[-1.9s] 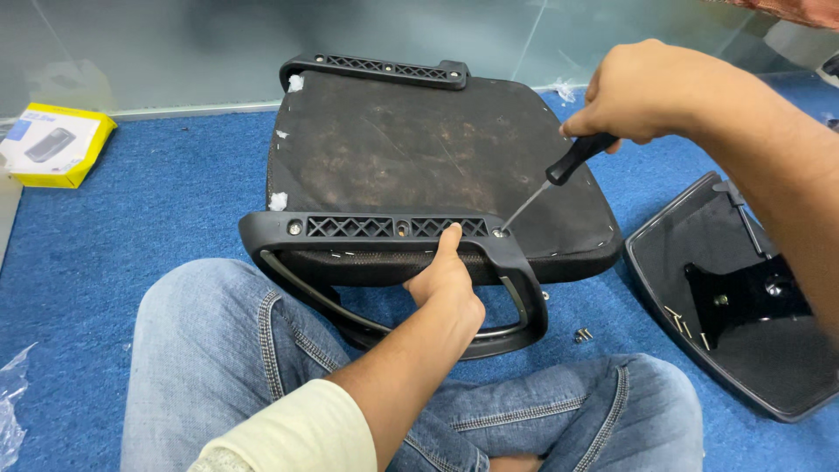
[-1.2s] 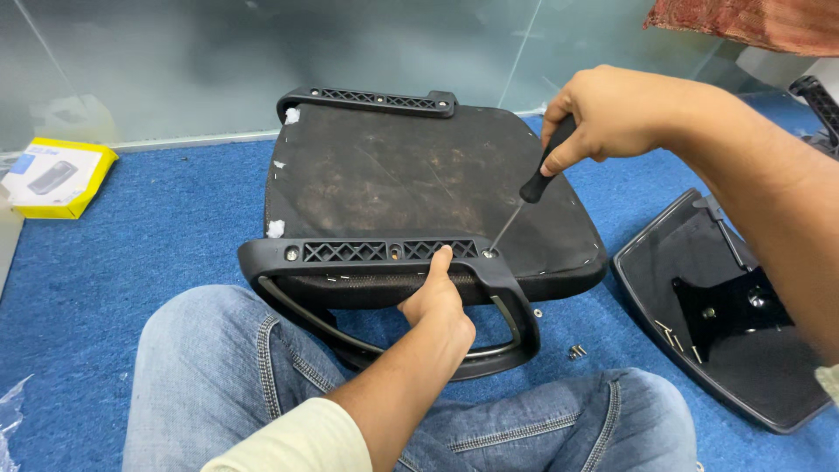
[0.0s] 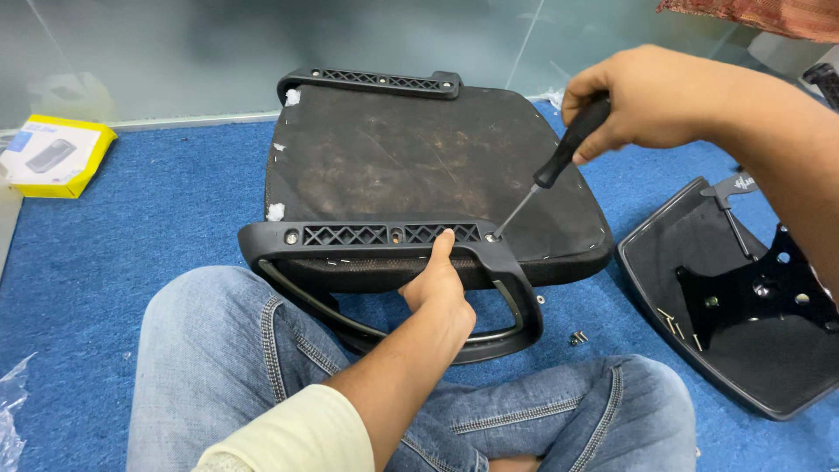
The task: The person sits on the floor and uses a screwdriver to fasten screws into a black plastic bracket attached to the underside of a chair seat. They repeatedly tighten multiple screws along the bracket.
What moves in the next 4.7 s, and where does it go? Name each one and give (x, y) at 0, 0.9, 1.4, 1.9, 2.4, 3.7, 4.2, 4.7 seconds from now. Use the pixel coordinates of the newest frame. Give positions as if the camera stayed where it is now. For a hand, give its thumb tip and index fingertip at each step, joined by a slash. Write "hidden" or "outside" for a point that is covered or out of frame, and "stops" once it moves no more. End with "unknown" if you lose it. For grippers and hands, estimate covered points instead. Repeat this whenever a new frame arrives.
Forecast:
black-handled screwdriver: (547, 174) (546, 184) (567, 158) (612, 189) (558, 292) (627, 357) (626, 355) (655, 364)
silver screw: (581, 336) (581, 336) (581, 336) (581, 336) (581, 336) (581, 336) (578, 316) (573, 290)
left hand: (450, 232)/(419, 271) (451, 235)/(420, 271) (448, 233)/(417, 269) (448, 237)/(415, 270) (442, 233)/(418, 266) (437, 228)/(437, 248) (446, 230)/(432, 246) (445, 229)/(424, 237)
right hand: (576, 164)/(578, 130) (562, 151)/(597, 141) (595, 126)/(625, 123) (652, 114)/(651, 138) (543, 226)/(545, 234) (594, 327)/(601, 333) (586, 322)/(597, 333) (585, 283)/(580, 289)

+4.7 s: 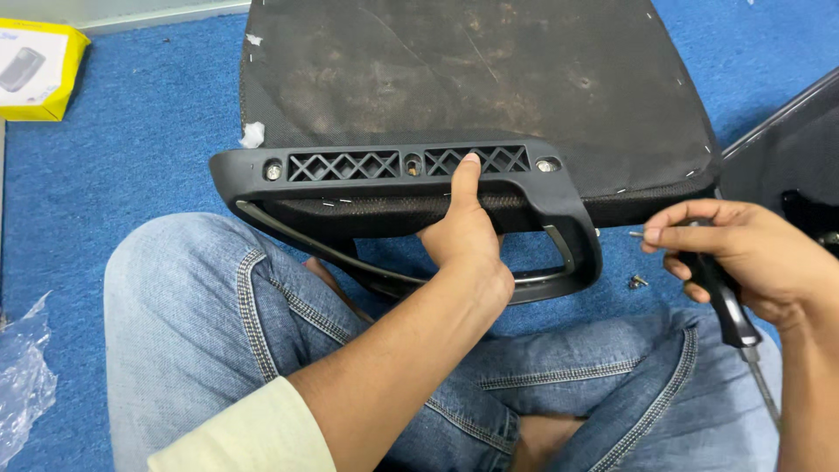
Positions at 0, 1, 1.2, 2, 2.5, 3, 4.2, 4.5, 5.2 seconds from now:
black-handled screwdriver: (739, 333) (575, 180) (569, 183) (571, 189) (555, 148) (549, 151) (499, 79) (483, 62) (473, 66)
silver screw: (637, 235) (544, 77) (541, 77) (445, 135) (422, 167) (421, 166) (414, 172) stops
left hand: (475, 159)/(449, 168) (509, 160)/(476, 171) (511, 158)/(463, 169) (505, 160)/(454, 172) (507, 161)/(450, 190) (505, 158)/(447, 187) (495, 164)/(445, 202) (495, 166)/(447, 212) (494, 167)/(443, 212)
right hand: (656, 228)/(647, 234) (562, 69)/(556, 70) (562, 72)/(555, 71) (465, 134)/(461, 127) (426, 164)/(426, 159) (425, 163)/(426, 158) outside outside outside

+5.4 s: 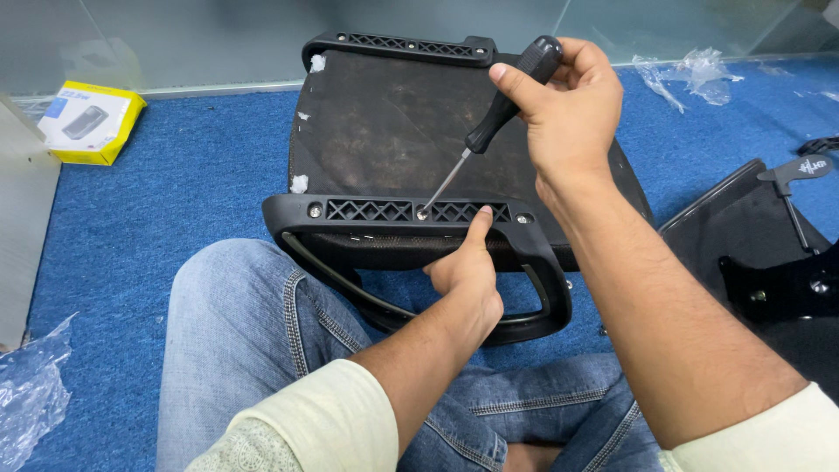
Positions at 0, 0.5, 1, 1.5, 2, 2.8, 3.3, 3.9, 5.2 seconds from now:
black-handled screwdriver: (477, 139) (454, 146) (454, 145) (455, 153) (444, 152) stops
left hand: (490, 211)/(444, 249) (487, 215)/(444, 253) (486, 210)/(436, 258) (484, 209)/(436, 255) (484, 211)/(433, 259) (483, 210)/(431, 262) (483, 211)/(430, 263) (484, 210)/(430, 264) (481, 211)/(440, 250)
right hand: (500, 69)/(533, 51) (481, 88)/(474, 21) (456, 65)/(499, 60) (469, 85)/(502, 79) (459, 108)/(473, 65) (445, 78)/(488, 73) (451, 93)/(463, 69) (467, 100)/(482, 72) (464, 113)/(473, 80)

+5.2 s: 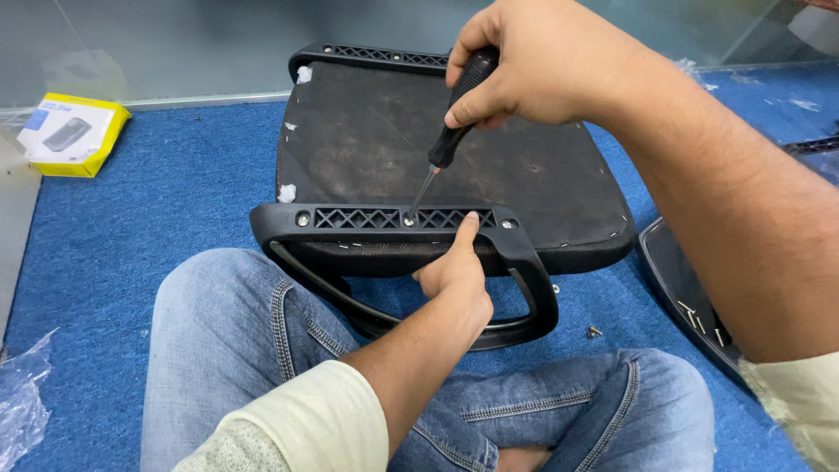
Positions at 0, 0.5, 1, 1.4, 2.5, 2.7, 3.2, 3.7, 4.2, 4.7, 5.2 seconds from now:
left hand: (475, 215)/(434, 255) (481, 216)/(433, 265) (479, 216)/(428, 271) (478, 218)/(434, 263) (481, 219)/(435, 260) (479, 218)/(435, 257) (477, 219)/(433, 264) stops
right hand: (460, 120)/(467, 88) (450, 100)/(473, 86) (451, 95)/(489, 85) (457, 121)/(460, 83) (477, 132)/(461, 102) (479, 130)/(465, 104) (449, 130)/(460, 111) (467, 135)/(454, 85) (445, 120)/(493, 97) (467, 134)/(455, 91) (454, 125)/(495, 110)

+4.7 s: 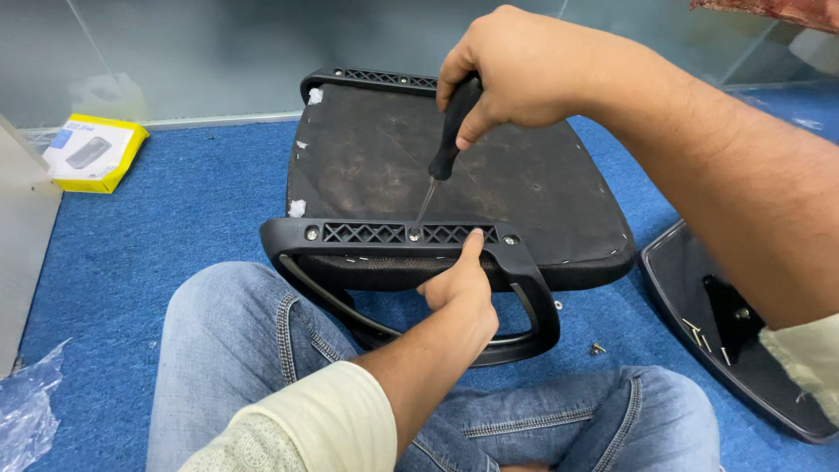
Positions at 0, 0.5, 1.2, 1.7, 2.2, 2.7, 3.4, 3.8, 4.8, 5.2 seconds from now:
black-handled screwdriver: (440, 168) (451, 172) (449, 172) (449, 164) (452, 172) (442, 164) (437, 165) (439, 167) (448, 172) (473, 133)
right hand: (469, 149)/(457, 108) (457, 140)/(496, 125) (453, 136)/(500, 132) (475, 142)/(458, 101) (455, 142)/(506, 126) (464, 151)/(451, 111) (467, 149)/(450, 112) (453, 150)/(458, 120) (450, 143)/(497, 138) (513, 135)/(509, 135)

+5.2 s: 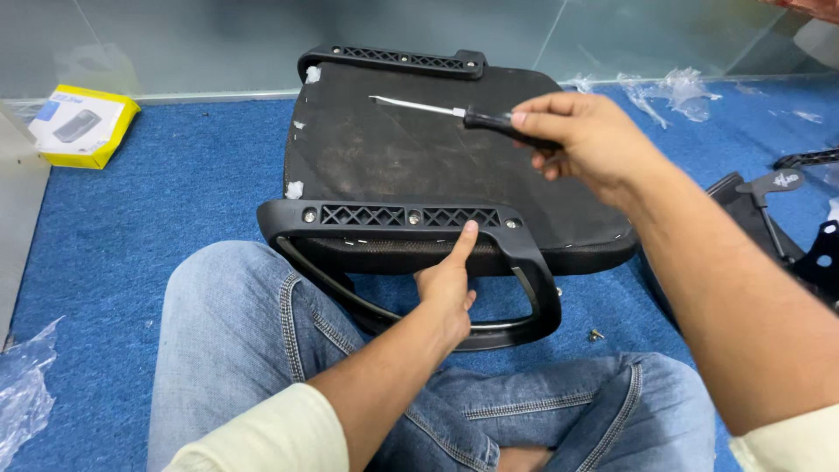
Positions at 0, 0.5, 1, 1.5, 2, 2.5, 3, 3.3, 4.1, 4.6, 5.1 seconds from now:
black-handled screwdriver: (475, 119) (398, 167) (369, 136) (343, 133) (334, 134) (317, 137) (293, 137) (300, 143) (300, 146) (308, 143) (307, 148)
silver screw: (309, 216) (309, 216) (309, 216) (309, 216) (298, 214) (298, 214) (291, 216) stops
left hand: (472, 226)/(436, 261) (309, 223)/(345, 236) (328, 225)/(369, 241) (325, 226)/(365, 241) (324, 226)/(361, 246) (325, 227)/(361, 242) (362, 225)/(352, 246) stops
right hand: (515, 122)/(511, 122) (434, 150)/(439, 128) (389, 73)/(401, 36) (348, 65)/(367, 41) (342, 72)/(346, 40) (328, 94)/(313, 59) (299, 116)/(281, 83) (299, 116)/(319, 88) (310, 129)/(313, 99) (350, 124)/(316, 88) (314, 128)/(335, 97)

